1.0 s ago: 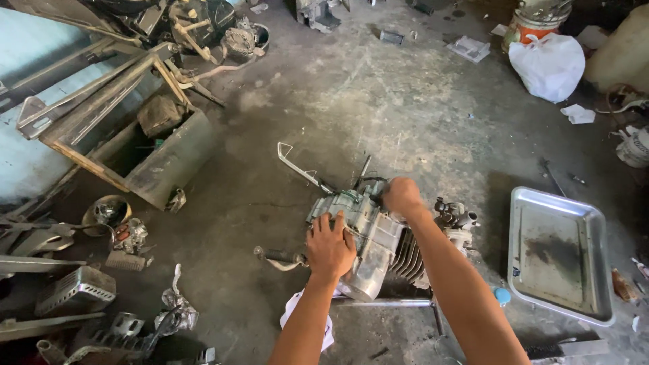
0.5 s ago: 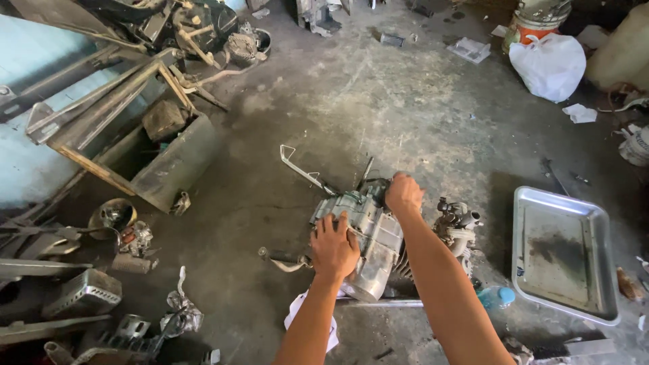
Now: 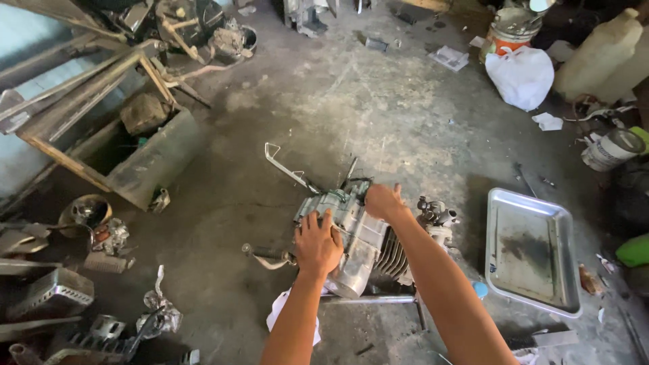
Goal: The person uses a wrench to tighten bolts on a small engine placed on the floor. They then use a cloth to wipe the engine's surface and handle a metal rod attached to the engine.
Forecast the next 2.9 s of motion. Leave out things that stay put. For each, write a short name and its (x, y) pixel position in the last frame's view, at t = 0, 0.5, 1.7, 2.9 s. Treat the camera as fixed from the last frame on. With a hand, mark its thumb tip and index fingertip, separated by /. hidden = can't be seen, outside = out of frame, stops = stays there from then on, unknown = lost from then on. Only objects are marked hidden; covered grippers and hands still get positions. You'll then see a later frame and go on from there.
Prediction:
small metal wrench: (367, 193) (421, 177) hidden hidden
right hand: (371, 204)/(374, 206) (426, 182)/(426, 178) (368, 238)/(362, 217) (362, 231)/(365, 218)

